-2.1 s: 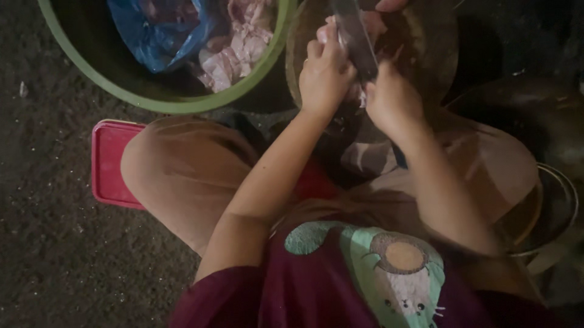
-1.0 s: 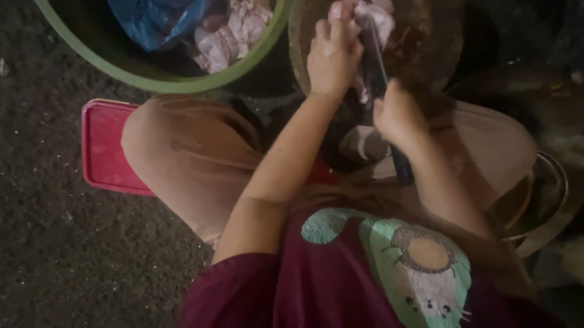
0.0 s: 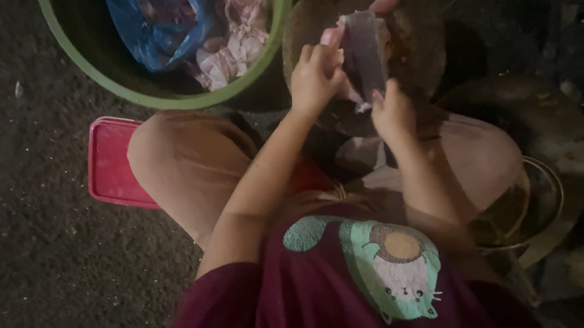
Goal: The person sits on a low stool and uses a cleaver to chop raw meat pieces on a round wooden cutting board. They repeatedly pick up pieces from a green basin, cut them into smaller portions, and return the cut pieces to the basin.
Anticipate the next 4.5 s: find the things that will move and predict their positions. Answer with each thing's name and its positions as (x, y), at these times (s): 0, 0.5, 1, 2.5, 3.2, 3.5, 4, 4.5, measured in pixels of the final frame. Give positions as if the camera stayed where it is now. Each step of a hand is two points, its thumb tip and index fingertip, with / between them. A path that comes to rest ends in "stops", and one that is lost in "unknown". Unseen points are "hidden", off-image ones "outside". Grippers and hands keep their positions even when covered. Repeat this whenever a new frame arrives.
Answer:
steel cleaver with black handle: (369, 68) (387, 44) (360, 56) (412, 48) (385, 78) (380, 79) (459, 62) (464, 67)
long raw chicken piece: (338, 53) (341, 53) (341, 60) (345, 81) (252, 35) (185, 47) hidden hidden
bony raw chicken chunk: (382, 41) (365, 40) (380, 45) (385, 61) (407, 41) (407, 41) (394, 47) (385, 58)
left hand: (339, 69)/(329, 55) (340, 71)/(334, 52) (342, 72)/(335, 45) (340, 76)/(334, 76) (232, 32)/(230, 43) (209, 40)/(198, 41) (396, 108)/(395, 67) (356, 72)/(356, 61)
right hand: (374, 89)/(385, 87) (376, 69)/(388, 61) (367, 84)/(379, 79) (409, 50)/(415, 51) (382, 100)/(398, 97) (380, 101)/(396, 96) (430, 86)/(438, 79) (430, 83)/(439, 77)

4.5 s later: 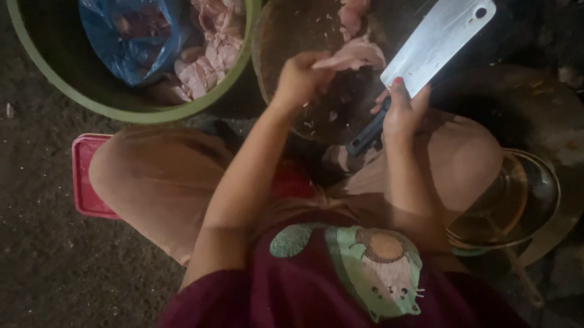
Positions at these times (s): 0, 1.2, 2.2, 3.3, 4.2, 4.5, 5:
steel cleaver with black handle: (429, 62) (448, 43) (320, 77) (408, 49) (296, 75) (296, 75) (283, 47)
bony raw chicken chunk: (354, 56) (329, 75) (319, 87) (329, 79) (318, 76) (301, 61) (300, 53)
left hand: (325, 74)/(324, 63) (301, 84)/(291, 83) (301, 91)/(293, 89) (303, 82)/(293, 88) (295, 78)/(286, 82) (278, 66)/(270, 70) (297, 74)/(290, 69)
right hand: (398, 80)/(407, 73) (368, 85)/(376, 75) (335, 99)/(348, 93) (392, 75)/(418, 53) (401, 84)/(418, 71) (393, 57)/(405, 43) (358, 100)/(369, 72)

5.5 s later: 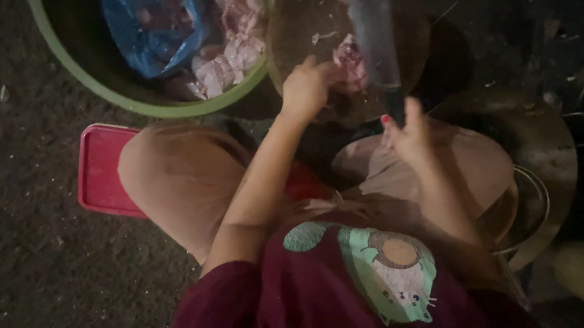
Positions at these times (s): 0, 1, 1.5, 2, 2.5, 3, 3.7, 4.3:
steel cleaver with black handle: (381, 59) (360, 79) (366, 75) (427, 71) (398, 62) (364, 49) (437, 63) (383, 10)
bony raw chicken chunk: (349, 66) (340, 74) (341, 58) (346, 56) (339, 59) (350, 55) (366, 71) outside
left hand: (321, 80)/(332, 67) (329, 80)/(329, 77) (344, 77)/(326, 68) (339, 76)/(319, 67) (336, 80)/(320, 74) (340, 96)/(336, 86) (380, 74)/(369, 65) (227, 14)/(215, 2)
right hand: (384, 120)/(397, 105) (372, 129)/(389, 115) (373, 126)/(391, 118) (400, 113)/(410, 115) (382, 106)/(397, 105) (355, 92)/(374, 87) (435, 77)/(430, 85) (454, 66)/(445, 76)

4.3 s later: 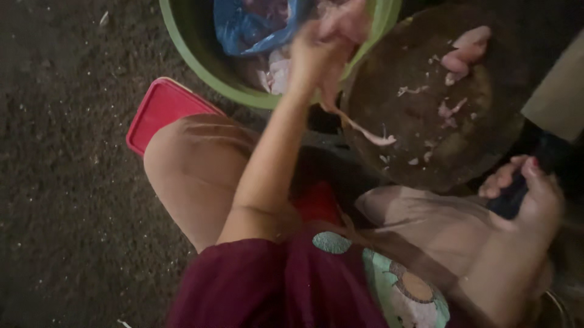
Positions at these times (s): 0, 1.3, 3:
steel cleaver with black handle: (553, 109) (527, 111) (497, 90)
left hand: (339, 42)/(332, 29) outside unknown
right hand: (530, 165)/(517, 171) (518, 165)/(506, 165) (464, 140)/(464, 142)

